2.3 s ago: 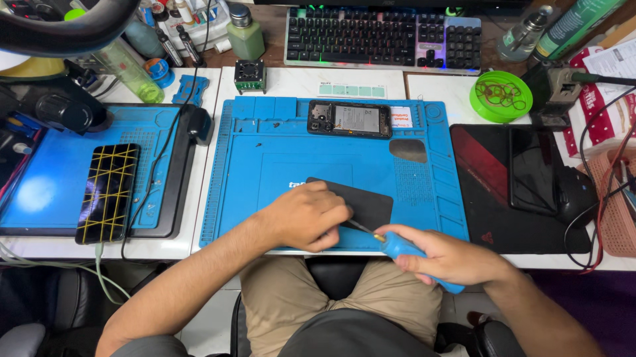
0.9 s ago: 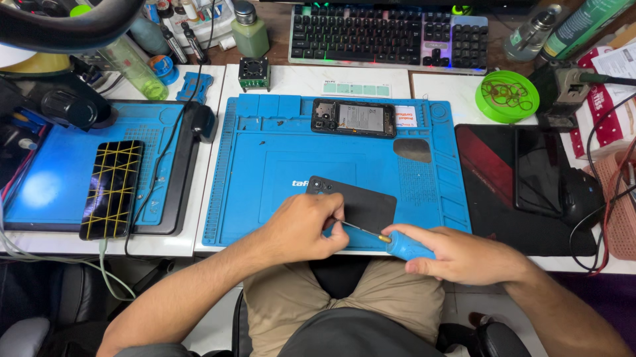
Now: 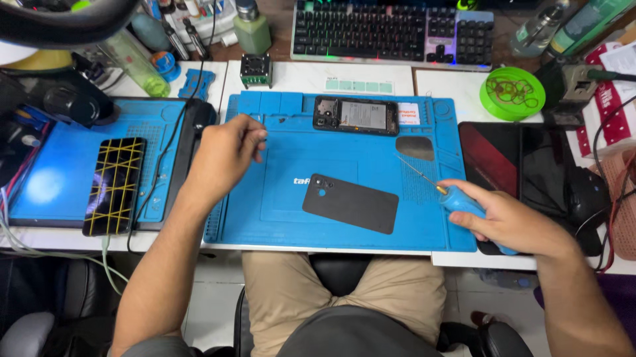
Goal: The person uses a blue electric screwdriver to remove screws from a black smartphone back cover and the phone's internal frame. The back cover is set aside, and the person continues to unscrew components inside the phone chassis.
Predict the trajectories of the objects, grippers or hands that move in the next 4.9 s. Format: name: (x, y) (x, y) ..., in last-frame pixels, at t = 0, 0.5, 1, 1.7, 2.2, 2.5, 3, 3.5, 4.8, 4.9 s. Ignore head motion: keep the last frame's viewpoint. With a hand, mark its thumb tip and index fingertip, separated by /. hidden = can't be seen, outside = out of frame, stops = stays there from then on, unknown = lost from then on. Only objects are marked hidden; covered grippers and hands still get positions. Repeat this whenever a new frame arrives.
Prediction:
blue electric screwdriver: (467, 208) (467, 201) (471, 200) (472, 201) (469, 198) (430, 210) (152, 69) (165, 58) (133, 46) (119, 57)
left hand: (264, 135)/(258, 138) (256, 137)/(260, 133) (267, 110)/(260, 115) (268, 115)/(275, 108) (241, 88)/(245, 84) (356, 208)/(358, 175) (151, 70)/(127, 41) (161, 34)/(143, 14) (158, 51)/(118, 15) (150, 62)/(112, 26)
right hand: (447, 217)/(437, 188) (450, 204)/(439, 179) (455, 200)/(443, 178) (455, 198)/(445, 178) (456, 193)/(443, 179) (425, 214)/(423, 179) (427, 196)/(440, 167) (429, 196)/(438, 173) (430, 192)/(434, 173) (429, 191)/(433, 172)

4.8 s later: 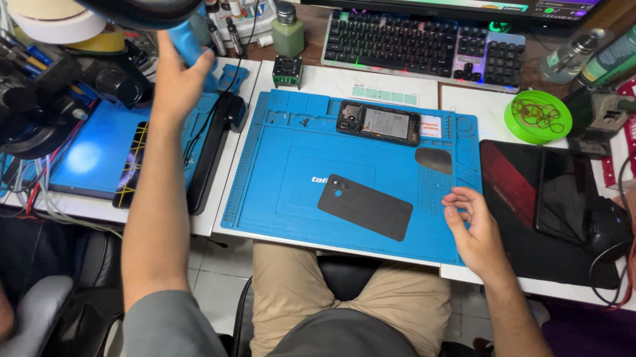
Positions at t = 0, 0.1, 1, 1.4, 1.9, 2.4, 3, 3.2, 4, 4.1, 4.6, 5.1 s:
blue electric screwdriver: (189, 48) (177, 55) (437, 157) (463, 177) (456, 178) (378, 206) (208, 51) (197, 48) (209, 59) (208, 56) stops
black phone back cover: (365, 207) (365, 207) (365, 207) (365, 207) (365, 207) (362, 206) (358, 204) (360, 204) (333, 161) (331, 161) (331, 160) (330, 151)
opened smartphone with exposed battery: (379, 123) (379, 123) (379, 123) (379, 123) (379, 123) (379, 123) (379, 123) (379, 123) (379, 123) (379, 123) (373, 121) (386, 192)
small blue board holder fixture: (232, 78) (232, 78) (235, 76) (239, 74) (202, 104) (191, 119) stops
left hand: (209, 53)/(180, 19) (202, 62)/(176, 28) (216, 63)/(220, 55) (237, 83)/(229, 68) (206, 123)/(190, 101) (365, 210)/(372, 190) (196, 41)/(186, 23) (189, 28)/(177, 23) (202, 32)/(186, 14) (197, 37)/(178, 19) (318, 175)/(322, 142) (320, 160)/(323, 138)
right hand: (448, 209)/(453, 192) (447, 208)/(452, 190) (472, 142)/(469, 132) (484, 146)/(476, 138) (476, 149)/(468, 140) (366, 222)/(382, 192) (379, 242)/(389, 194) (381, 241)/(387, 190) (360, 158)/(363, 138) (356, 158)/(360, 141) (384, 148)/(388, 102) (402, 219)/(406, 173)

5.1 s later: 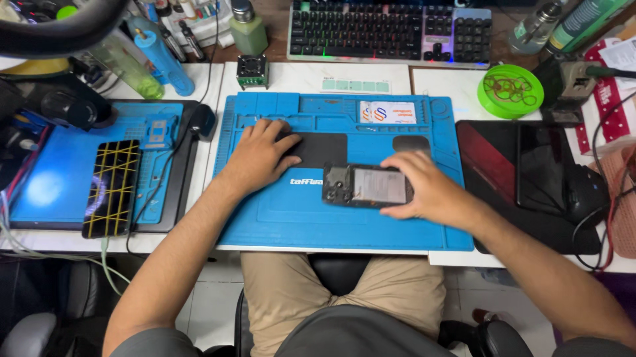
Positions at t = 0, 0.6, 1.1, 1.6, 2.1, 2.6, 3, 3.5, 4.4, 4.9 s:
blue electric screwdriver: (159, 58) (159, 58) (159, 58) (159, 58) (159, 58) (172, 79) (201, 50) (453, 231) (405, 281) (406, 266)
black phone back cover: (306, 150) (266, 153) stops
opened smartphone with exposed battery: (368, 186) (374, 199) (368, 197) (363, 180) (281, 178) (245, 185) (242, 183) (261, 131) (292, 149) (305, 154)
left hand: (296, 161)/(296, 138) (356, 199)/(365, 168) (341, 224)/(360, 166) (337, 204)/(349, 156) (297, 189)/(268, 152) (263, 194)/(255, 165) (264, 192)/(264, 163) (230, 126)/(290, 105) (255, 153)/(319, 131) (267, 152)/(332, 136)
right hand: (386, 213)/(385, 165) (454, 205)/(461, 180) (626, 156)/(630, 151) unknown

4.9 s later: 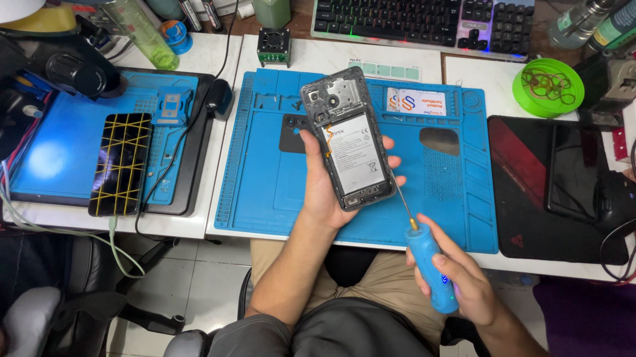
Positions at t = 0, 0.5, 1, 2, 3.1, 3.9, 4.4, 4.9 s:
blue electric screwdriver: (428, 261) (428, 266) (427, 254) (426, 247) (431, 244) (429, 244) (426, 256) (427, 251)
opened smartphone with exposed battery: (348, 139) (337, 136) (354, 143) (351, 143) (366, 150) (367, 161) (360, 159) (365, 161)
left hand: (299, 133)/(372, 121) (287, 134)/(360, 118) (304, 140)/(380, 127) (301, 142)/(379, 127) (318, 145)/(395, 138) (325, 144)/(393, 135) (317, 143)/(383, 131) (323, 146)/(388, 133)
right hand: (438, 255)/(419, 219) (439, 259)/(418, 224) (439, 249)/(420, 212) (438, 245)/(421, 208) (444, 243)/(428, 204) (442, 243)/(426, 205) (438, 253)/(421, 217) (440, 247)/(424, 210)

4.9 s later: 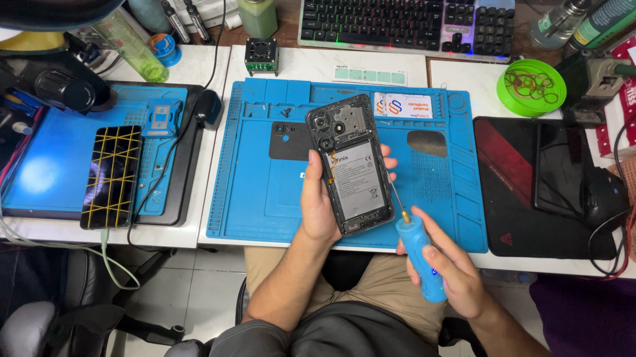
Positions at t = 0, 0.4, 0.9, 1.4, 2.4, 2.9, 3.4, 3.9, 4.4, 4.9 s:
blue electric screwdriver: (418, 251) (419, 250) (428, 250) (444, 248) (445, 249) (486, 245) (479, 225) stops
opened smartphone with exposed battery: (350, 165) (353, 166) (355, 182) (366, 202) (364, 204) (364, 204) (364, 204) (364, 204) (364, 204) (369, 205)
left hand: (307, 152)/(371, 136) (311, 150)/(375, 137) (328, 157)/(366, 152) (364, 190)/(357, 156) (359, 199)/(359, 191) (307, 141)/(301, 139) (330, 125)/(329, 122) (333, 118)/(333, 113) (340, 120)/(338, 100) (386, 223)/(359, 163)
right hand: (429, 247)/(413, 210) (430, 247)/(414, 210) (434, 244)/(419, 208) (448, 244)/(434, 207) (445, 245)/(421, 215) (491, 247)/(463, 215) (483, 216)/(462, 191) (480, 217)/(460, 192) (482, 217)/(461, 192) (481, 213)/(463, 187)

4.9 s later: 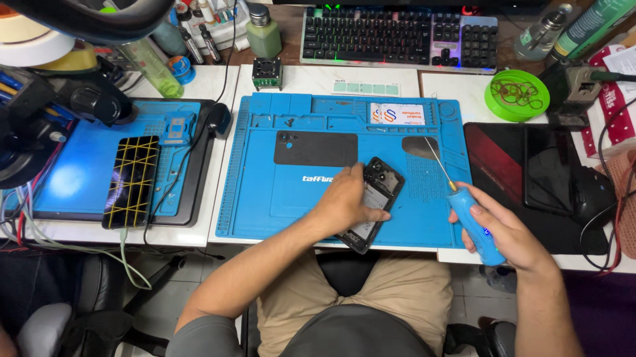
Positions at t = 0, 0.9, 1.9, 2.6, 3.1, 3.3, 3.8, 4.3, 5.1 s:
blue electric screwdriver: (471, 219) (424, 258) (421, 250) (424, 248) (424, 245) (424, 246) (424, 239) stops
opened smartphone with exposed battery: (369, 204) (353, 164) (355, 169) (359, 171) (359, 176) (359, 178) stops
left hand: (385, 221)/(358, 165) (308, 126)/(366, 107) (307, 137)/(371, 120) (315, 137)/(370, 116) (322, 139)/(359, 109) (323, 140)/(361, 111) (329, 143)/(368, 116) stops
right hand: (474, 209)/(457, 187) (435, 254)/(408, 222) (431, 246)/(408, 214) (434, 245)/(413, 212) (432, 241)/(411, 209) stops

